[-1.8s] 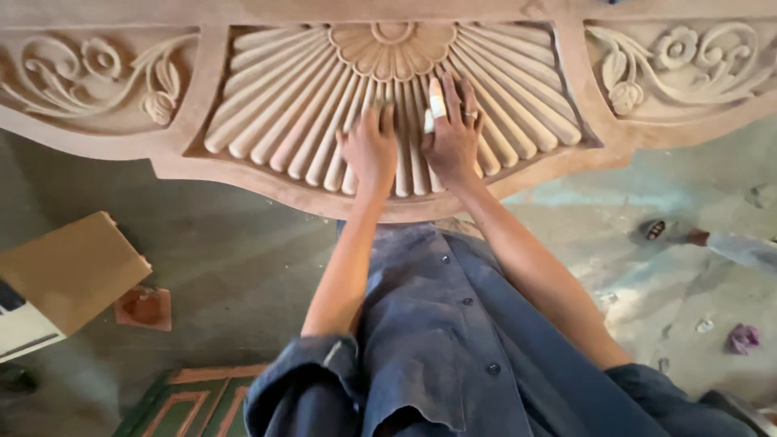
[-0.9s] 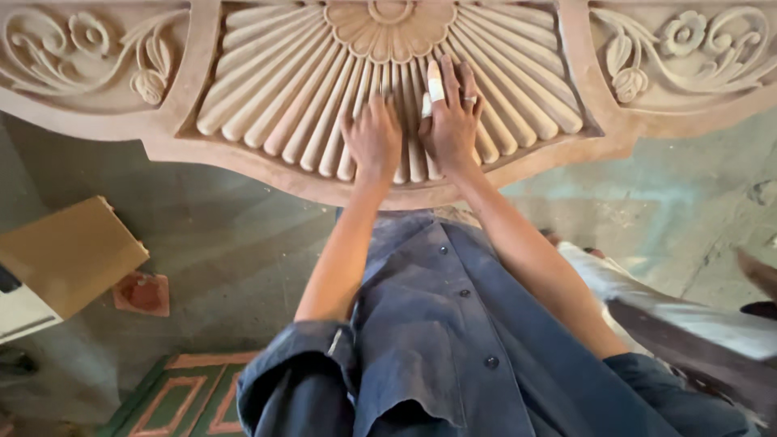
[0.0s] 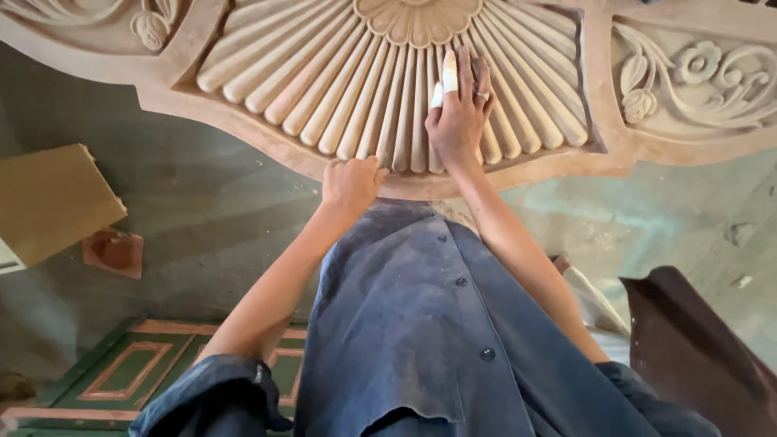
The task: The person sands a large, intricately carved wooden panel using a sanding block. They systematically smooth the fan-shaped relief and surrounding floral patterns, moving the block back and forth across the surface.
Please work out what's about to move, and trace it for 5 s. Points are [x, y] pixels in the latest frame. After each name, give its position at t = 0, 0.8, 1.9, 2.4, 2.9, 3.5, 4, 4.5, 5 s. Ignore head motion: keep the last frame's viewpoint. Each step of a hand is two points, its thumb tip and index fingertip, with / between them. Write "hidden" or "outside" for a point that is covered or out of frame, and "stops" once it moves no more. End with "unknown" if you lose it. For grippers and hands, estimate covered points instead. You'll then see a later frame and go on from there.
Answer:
gray sandpaper piece: hidden [388, 128] [371, 100] [367, 80] [319, 89] [229, 50] [219, 45] [250, 43] [270, 37]
left hand: [386, 168]/[371, 173] [411, 163]/[401, 124] [399, 122]/[373, 80] [399, 116]/[391, 70] [351, 111]/[332, 67] [285, 63]/[244, 27] [271, 56]/[226, 32] [293, 57]/[242, 34] [309, 54]/[262, 22]
right hand: [442, 102]/[453, 55] [441, 98]/[449, 53] [442, 89]/[452, 52] [445, 89]/[456, 48] [447, 87]/[459, 46] [447, 94]/[460, 47] [440, 91]/[454, 47] stops

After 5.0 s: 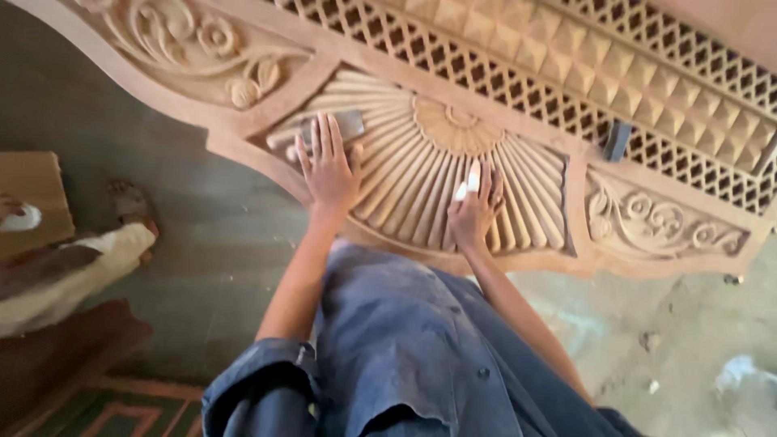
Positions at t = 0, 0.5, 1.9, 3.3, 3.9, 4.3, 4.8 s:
gray sandpaper piece: [331, 129] [327, 123] [349, 112] [370, 103] [347, 96] [351, 101] [336, 118]
left hand: [360, 147]/[328, 117] [360, 142]/[324, 115] [360, 129]/[325, 100] [386, 118]/[354, 88] [374, 110]/[346, 80] [384, 119]/[363, 84] [363, 138]/[342, 104]

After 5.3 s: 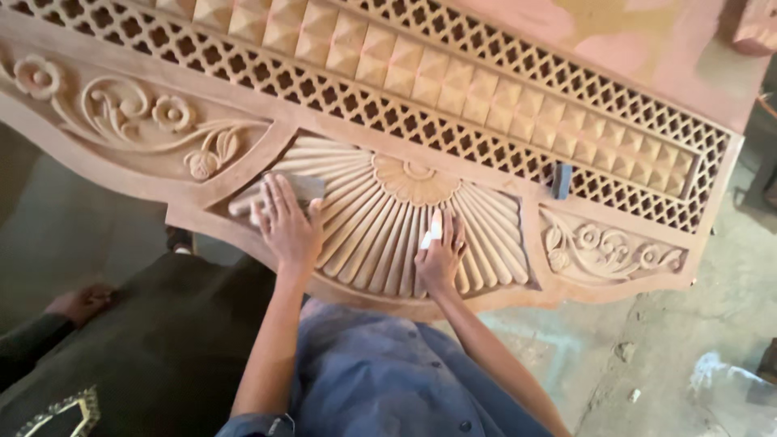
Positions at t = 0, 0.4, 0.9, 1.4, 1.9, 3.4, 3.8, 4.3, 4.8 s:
gray sandpaper piece: [295, 189] [293, 186] [290, 200] [330, 219] [367, 236] [406, 227] [388, 195] [412, 201] [420, 200]
left hand: [320, 200]/[280, 177] [327, 195]/[298, 168] [317, 201]/[277, 181] [362, 229]/[324, 203] [392, 248]/[375, 211] [416, 241]/[411, 208] [404, 216]/[391, 184] [429, 216]/[423, 180] [415, 207]/[411, 175]
right hand: [425, 244]/[439, 214] [424, 243]/[439, 212] [424, 235]/[438, 206] [424, 232]/[438, 202] [443, 223]/[447, 206] [460, 222]/[474, 199] stops

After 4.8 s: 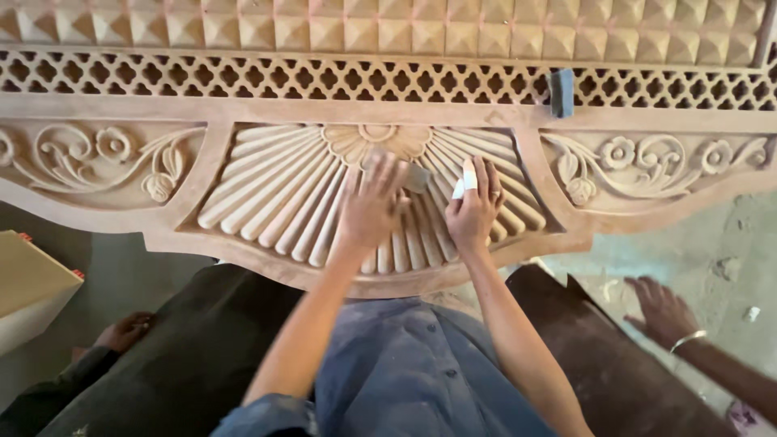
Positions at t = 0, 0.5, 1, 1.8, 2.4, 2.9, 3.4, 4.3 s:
gray sandpaper piece: [401, 174] [363, 156] [335, 139] [371, 164] [295, 142] [354, 140] [359, 147] [414, 150]
left hand: [397, 183]/[385, 147] [367, 179]/[363, 149] [354, 165]/[338, 134] [407, 176]/[384, 148] [347, 163]/[315, 138] [396, 146]/[362, 122] [383, 161]/[357, 133] [437, 170]/[417, 140]
right hand: [458, 187]/[467, 155] [454, 188]/[462, 156] [454, 188]/[461, 159] [456, 194]/[454, 162] [453, 188]/[459, 160] [452, 185]/[463, 160] [453, 185]/[464, 159] [473, 178]/[477, 157]

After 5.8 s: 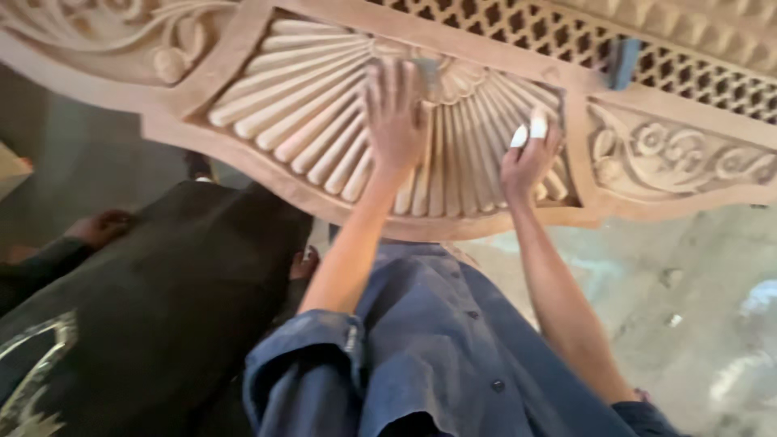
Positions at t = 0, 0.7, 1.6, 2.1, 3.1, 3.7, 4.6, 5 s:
gray sandpaper piece: [410, 75] [390, 83] [379, 85] [390, 82] [429, 108] [388, 79] [432, 126] [399, 138]
left hand: [425, 104]/[403, 67] [427, 111]/[412, 72] [393, 106]/[373, 69] [413, 102]/[394, 62] [442, 129]/[432, 83] [426, 107]/[403, 67] [466, 269]/[395, 147] [395, 166]/[356, 130]
right hand: [514, 140]/[533, 116] [510, 168]/[531, 141] [511, 169]/[532, 141] [504, 158]/[524, 130] [513, 152]/[535, 125] [512, 155]/[534, 129] [550, 156]/[611, 116] [414, 167]/[422, 114]

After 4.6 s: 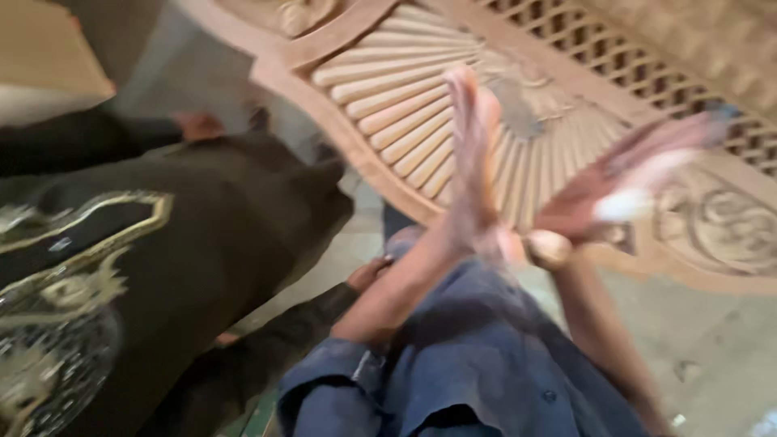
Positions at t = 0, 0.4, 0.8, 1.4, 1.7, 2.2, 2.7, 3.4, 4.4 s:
gray sandpaper piece: [515, 107] [447, 128] [452, 106] [461, 153] [468, 145] [480, 133] [488, 114] [470, 122] [472, 111]
left hand: [505, 249]/[473, 118] [437, 151]/[412, 108] [411, 145]/[402, 116] [389, 190]/[378, 154] [432, 328]/[435, 282] [397, 155]/[364, 139] [401, 148]/[366, 134] [403, 144]/[368, 130] [403, 150]/[365, 137]
right hand: [586, 177]/[656, 152] [449, 160]/[471, 113] [439, 141]/[461, 102] [460, 192]/[472, 158] [426, 173]/[426, 140] [495, 145]/[491, 120] [491, 120]/[497, 97] [496, 133]/[489, 117] [501, 128]/[493, 111]

